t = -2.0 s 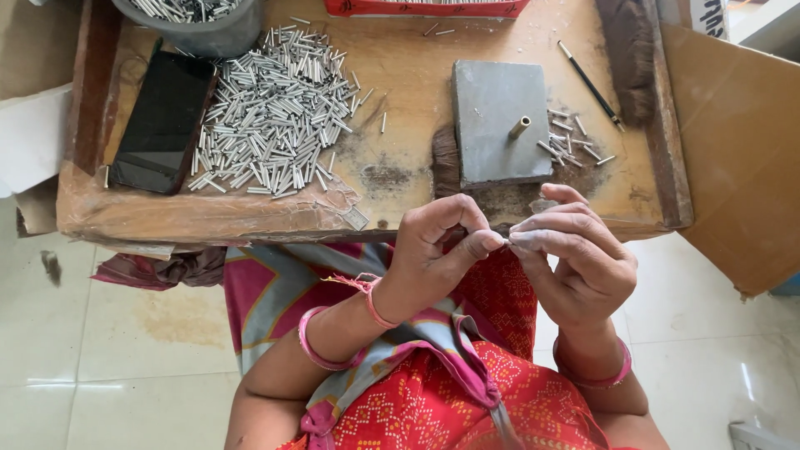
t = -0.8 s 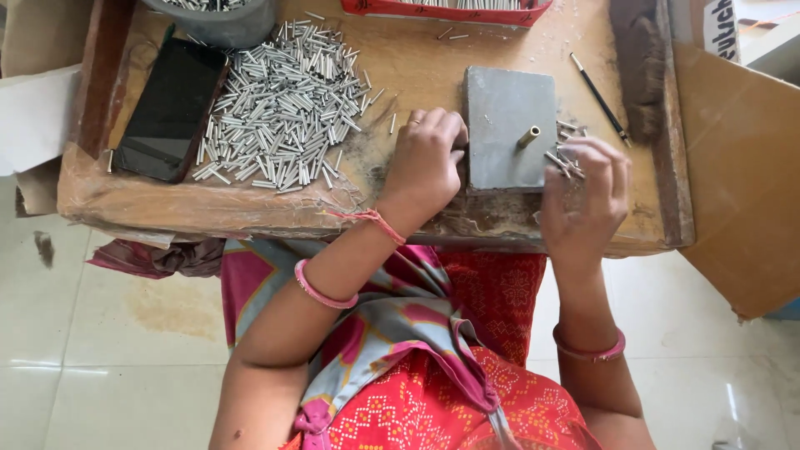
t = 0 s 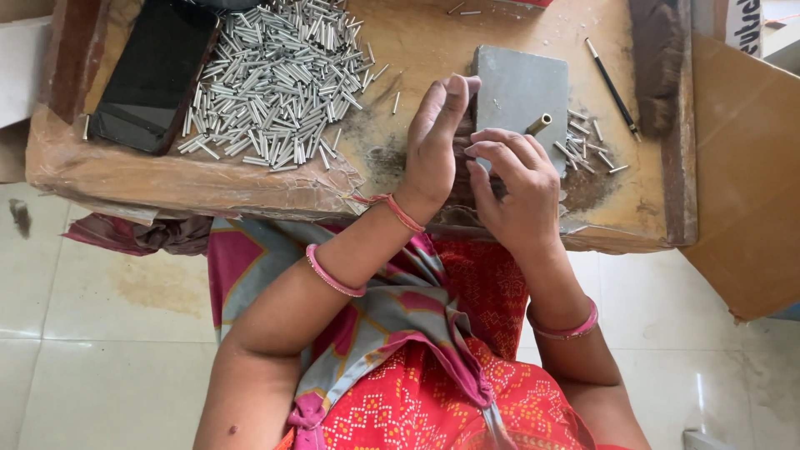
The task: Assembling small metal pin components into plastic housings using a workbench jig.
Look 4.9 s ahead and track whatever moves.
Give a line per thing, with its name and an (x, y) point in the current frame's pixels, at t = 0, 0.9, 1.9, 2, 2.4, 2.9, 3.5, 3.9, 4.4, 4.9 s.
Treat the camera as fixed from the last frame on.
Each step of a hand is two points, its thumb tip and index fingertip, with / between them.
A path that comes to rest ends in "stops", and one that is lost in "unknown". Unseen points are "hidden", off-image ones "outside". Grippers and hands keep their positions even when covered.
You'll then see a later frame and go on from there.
small silver metal tube: (396, 103) (396, 103) (396, 103) (396, 103) (444, 147) (510, 209) (514, 228) (517, 243) stops
left hand: (450, 84)/(476, 81) (456, 159)/(455, 149) (495, 208)/(485, 218) (481, 196)/(477, 193) (403, 126)/(409, 111) (500, 214)/(513, 204) (525, 263)/(530, 242) (522, 257)/(519, 251) (515, 254)/(508, 246) (513, 250)/(506, 241)
right hand: (475, 164)/(474, 152) (477, 157)/(481, 148) (504, 217)/(512, 209) (500, 211)/(508, 203) (495, 211)/(502, 205) (532, 211)/(524, 209) (542, 249)/(532, 228) (554, 255)/(555, 253) (543, 253)/(542, 247) (538, 256)/(553, 238)

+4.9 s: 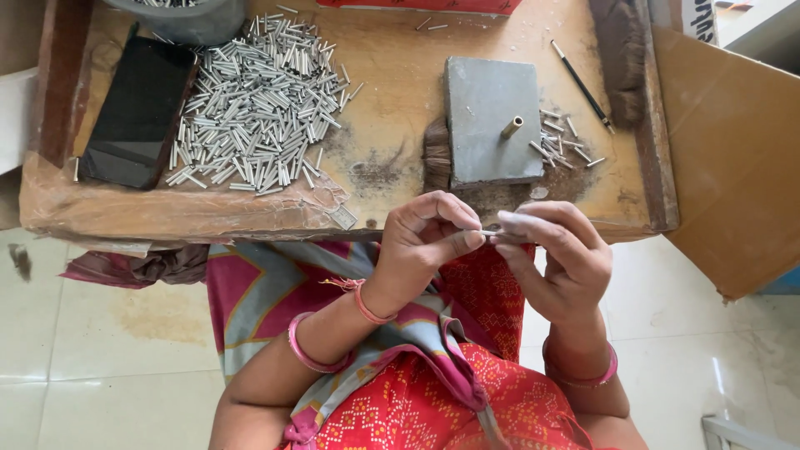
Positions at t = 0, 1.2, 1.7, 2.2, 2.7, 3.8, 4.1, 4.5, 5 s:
small silver metal tube: (489, 233) (500, 178) (505, 144) hidden hidden hidden hidden hidden hidden
left hand: (478, 240)/(469, 232) (488, 183)/(463, 142) (436, 98)/(445, 87) (430, 135)/(427, 129) (427, 168)/(426, 157) (461, 226)/(456, 221) (347, 152)/(365, 128) (349, 146)/(364, 130) (464, 220)/(472, 204)
right hand: (498, 241)/(509, 222) (513, 178)/(517, 175) (509, 149)/(511, 143) (435, 166)/(432, 146) (443, 164)/(444, 151) (464, 231)/(475, 213) (467, 211)/(467, 204) (464, 205)/(470, 199) (496, 215)/(488, 210)

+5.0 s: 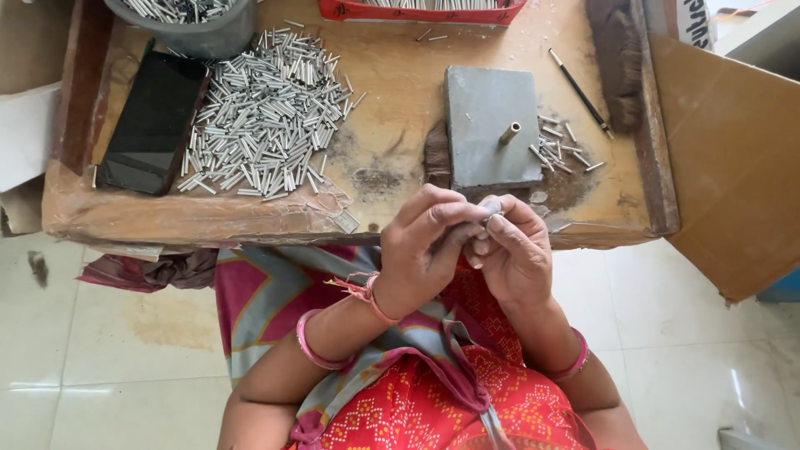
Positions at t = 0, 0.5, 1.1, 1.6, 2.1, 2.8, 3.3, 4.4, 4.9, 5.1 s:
small silver metal tube: hidden hidden (500, 234) (495, 235) (497, 234) (496, 240) (501, 242) (531, 135) stops
left hand: (469, 223)/(476, 207) (474, 252)/(484, 231) (488, 241)/(481, 234) (486, 242)/(478, 234) (485, 241)/(478, 231) (488, 241)/(475, 239) (493, 236)/(474, 242) (421, 76)/(445, 92) (427, 140)/(427, 121) (427, 141)/(427, 132)
right hand: (500, 218)/(493, 214) (496, 247)/(490, 232) (518, 241)/(517, 233) (509, 240)/(512, 236) (508, 243)/(514, 222) (501, 243)/(513, 236) (499, 241)/(509, 235) (448, 142)/(444, 131) (438, 137)/(438, 127) (440, 134)/(439, 124)

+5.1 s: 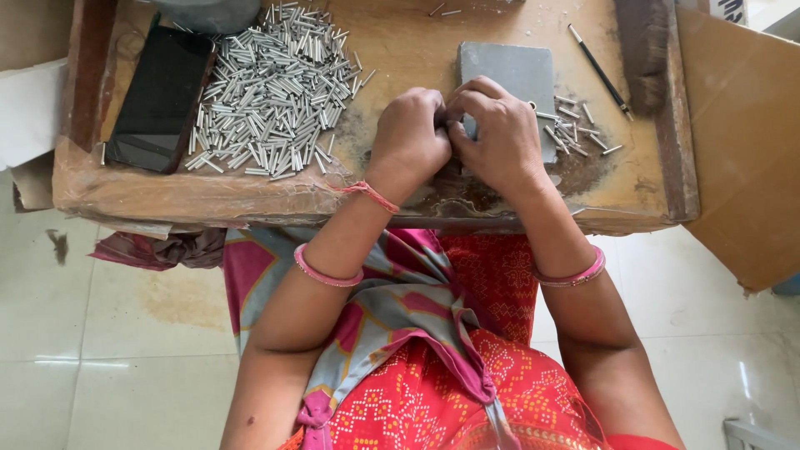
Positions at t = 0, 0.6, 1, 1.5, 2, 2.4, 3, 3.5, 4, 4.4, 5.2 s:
small silver metal tube: (368, 77) (368, 77) (368, 77) (406, 118) (449, 164) (487, 204) (493, 215) (497, 224) (493, 227) (492, 223) (496, 239)
left hand: (439, 128)/(440, 119) (484, 197)/(493, 192) (490, 207)/(486, 205) (389, 111)/(395, 98) (386, 179)/(399, 163) (466, 205)/(477, 192) (482, 238)/(491, 214) (488, 231)/(480, 226) (486, 233)/(479, 228) (483, 232)/(475, 223) (478, 250)/(491, 246)
right hand: (453, 121)/(452, 110) (505, 196)/(498, 195) (480, 225)/(496, 199) (490, 204)/(492, 198) (488, 200)/(490, 194) (502, 202)/(491, 196) (504, 231)/(495, 214) (518, 228)/(518, 222) (507, 233)/(511, 229) (497, 233)/(505, 211) (507, 242)/(512, 212)

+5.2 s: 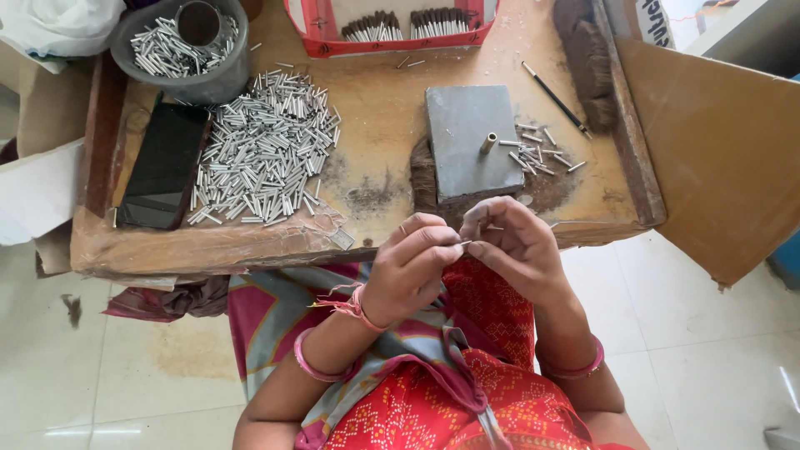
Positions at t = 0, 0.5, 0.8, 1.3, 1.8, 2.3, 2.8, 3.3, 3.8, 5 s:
small silver metal tube: (461, 244) (463, 234) (464, 237) (472, 236) (476, 211) (494, 188) (512, 165) stops
left hand: (446, 255)/(454, 249) (453, 239)/(449, 236) (460, 242)/(452, 240) (469, 239)/(458, 235) (468, 212)/(461, 214) (441, 176)/(420, 140) (391, 133)/(407, 125) (412, 175)/(411, 165) (444, 213)/(452, 181) (320, 183)/(308, 176)
right hand: (475, 246)/(475, 218) (481, 238)/(486, 222) (480, 239)/(485, 230) (482, 238)/(492, 234) (478, 210)/(485, 206) (494, 173)/(500, 168) (420, 175)/(419, 158) (424, 176)/(424, 163) (463, 203)/(457, 199) (464, 221)/(464, 215)

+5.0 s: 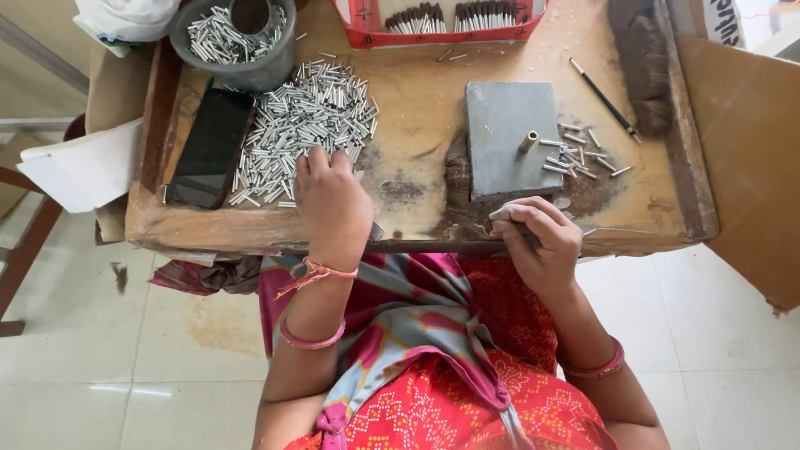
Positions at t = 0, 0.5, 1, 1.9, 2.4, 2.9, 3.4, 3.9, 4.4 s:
small silver metal tube: hidden hidden hidden (514, 244) (512, 241) (513, 245) (518, 248) (526, 249) (527, 258)
left hand: (360, 175)/(349, 168) (466, 217)/(477, 206) (496, 243)/(505, 221) (506, 250)/(498, 243) (505, 249)/(497, 241) (507, 249)/(502, 244) (514, 252)/(506, 249) (517, 250)/(506, 253) (522, 261)/(507, 254)
right hand: (501, 220)/(502, 214) (497, 226)/(497, 221) (517, 226)/(510, 225) (536, 247)/(533, 241) (522, 247)/(523, 240) (525, 248)/(527, 237) (524, 250)/(531, 239) (533, 250)/(545, 246) (530, 262)/(544, 256)

